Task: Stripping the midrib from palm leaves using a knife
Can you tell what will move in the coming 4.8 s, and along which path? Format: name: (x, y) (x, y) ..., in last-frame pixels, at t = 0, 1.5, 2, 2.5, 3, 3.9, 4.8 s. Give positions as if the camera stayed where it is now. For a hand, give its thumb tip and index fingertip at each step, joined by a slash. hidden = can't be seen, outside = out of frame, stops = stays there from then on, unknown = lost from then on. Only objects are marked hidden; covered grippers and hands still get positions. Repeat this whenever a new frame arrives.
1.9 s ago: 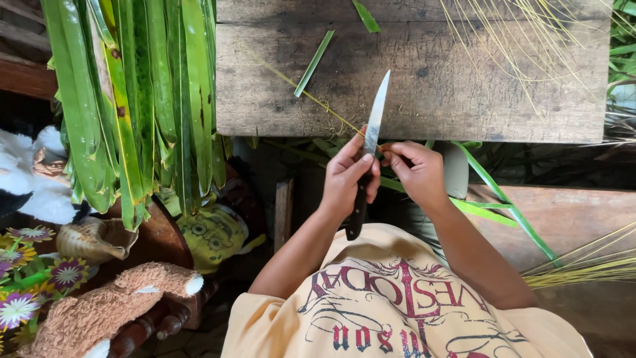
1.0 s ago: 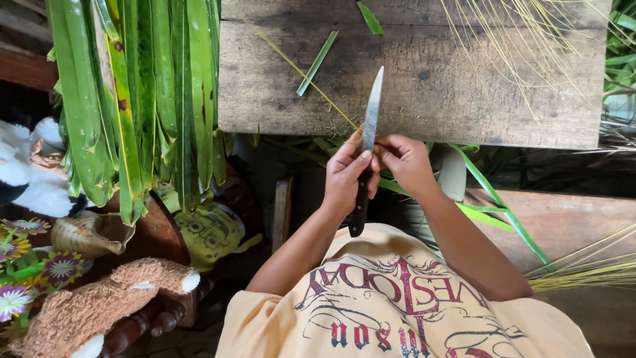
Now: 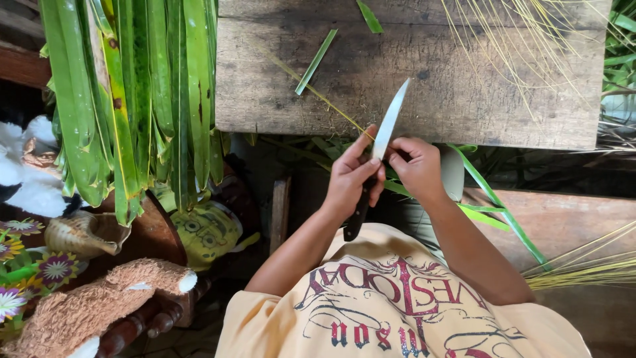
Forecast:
black-handled knife: (378, 157) (361, 146) (351, 140) (380, 156) (350, 137) (353, 142) (363, 148)
thin yellow palm midrib: (360, 129) (370, 135) (371, 142) (371, 132) (378, 141) (378, 145) (384, 148)
left hand: (378, 162)/(373, 126) (363, 150)/(356, 119) (354, 144)/(345, 114) (380, 160)/(374, 126) (354, 145)/(346, 115) (355, 147)/(347, 116) (365, 152)/(360, 121)

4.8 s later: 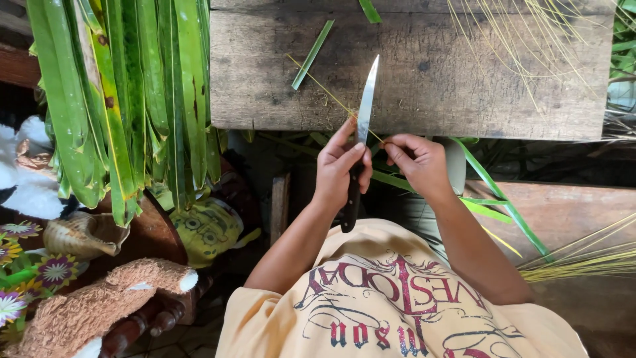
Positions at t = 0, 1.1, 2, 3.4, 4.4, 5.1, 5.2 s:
black-handled knife: (361, 142) (356, 136) (367, 143) (362, 136) (370, 142) (366, 139) (379, 149)
thin yellow palm midrib: (383, 142) (386, 146) (399, 142) (394, 151) (409, 158) (414, 161) (414, 160)
left hand: (363, 147)/(357, 115) (360, 143)/(350, 110) (369, 150)/(360, 111) (361, 143)/(358, 113) (371, 145)/(365, 110) (368, 146)/(362, 109) (377, 153)/(371, 114)
right hand: (387, 145)/(384, 143) (389, 150)/(385, 145) (376, 132)/(372, 122) (370, 126)/(367, 119) (381, 126)/(379, 116) (381, 135)/(383, 129) (384, 135)/(384, 127)

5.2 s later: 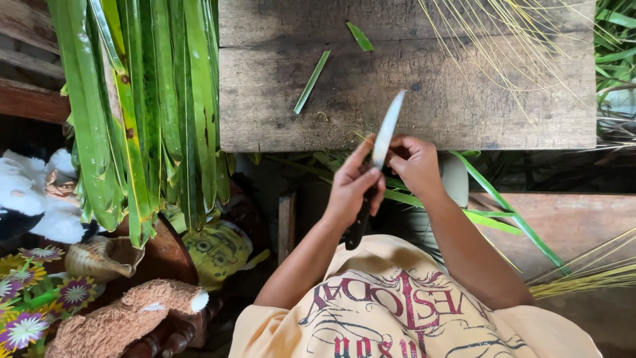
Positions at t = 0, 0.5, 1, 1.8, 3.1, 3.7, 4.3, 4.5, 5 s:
black-handled knife: (377, 166) (365, 160) (359, 161) (380, 174) (372, 173) (341, 154) (373, 170) (357, 159) (370, 164)
thin yellow palm midrib: (411, 175) (418, 174) (419, 177) (412, 171) (406, 167) (395, 162) (389, 156) stops
left hand: (375, 169)/(368, 134) (366, 165)/(356, 133) (361, 165)/(350, 132) (379, 177)/(374, 140) (371, 176)/(365, 140) (346, 160)/(329, 124) (373, 173)/(364, 137) (360, 165)/(353, 132) (368, 168)/(360, 138)

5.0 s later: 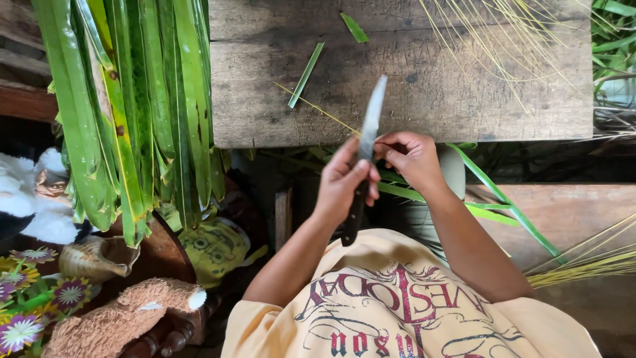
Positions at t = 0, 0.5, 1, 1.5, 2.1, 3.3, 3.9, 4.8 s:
black-handled knife: (365, 158) (359, 154) (370, 161) (364, 153) (352, 147) (360, 159) (330, 140) (366, 160)
thin yellow palm midrib: (384, 148) (374, 144) (368, 140) (379, 145) (373, 144) (335, 131) (352, 136) (352, 134)
left hand: (364, 162)/(355, 131) (359, 156)/(346, 125) (370, 164)/(365, 131) (364, 157)/(358, 126) (350, 151)/(341, 125) (359, 161)/(347, 130) (337, 147)/(326, 120) (367, 162)/(362, 130)

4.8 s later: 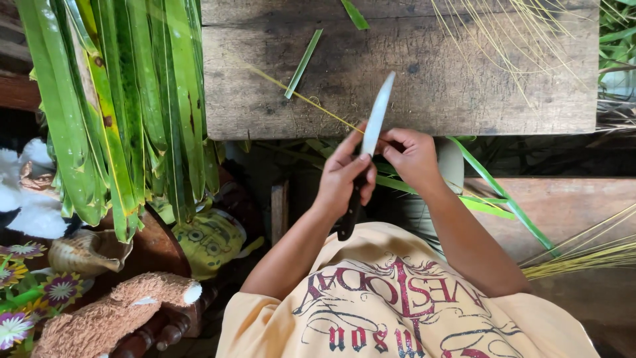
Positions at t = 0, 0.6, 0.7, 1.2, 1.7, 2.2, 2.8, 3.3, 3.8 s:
black-handled knife: (367, 154) (367, 156) (357, 147) (347, 141) (364, 156) (350, 144) (342, 149) (360, 157) (344, 142)
thin yellow palm midrib: (353, 126) (329, 112) (349, 127) (332, 111) (314, 106) (312, 105) (291, 107) (297, 101) (298, 101)
left hand: (367, 156)/(363, 123) (365, 157)/(361, 122) (358, 153)/(354, 118) (348, 146)/(338, 112) (359, 156)/(356, 126) (349, 148)/(346, 123) (347, 154)/(343, 123) (357, 156)/(355, 128) (344, 147)/(336, 118)

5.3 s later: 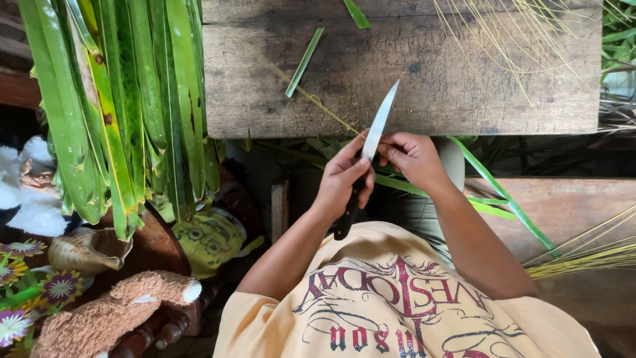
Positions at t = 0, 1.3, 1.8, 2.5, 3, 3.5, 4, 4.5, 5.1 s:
black-handled knife: (367, 158) (350, 144) (351, 145) (319, 132) (335, 135) (365, 159) (370, 162) (342, 142) (363, 159)
thin yellow palm midrib: (318, 103) (315, 108) (314, 99) (294, 99) (285, 93) (293, 92) (295, 89) (294, 100) (299, 99)
left hand: (363, 158)/(361, 128) (353, 148)/(350, 120) (351, 148)/(345, 120) (324, 134)/(318, 112) (340, 138)/(333, 113) (364, 157)/(362, 131) (367, 160)/(365, 132) (347, 145)/(345, 121) (362, 157)/(359, 132)

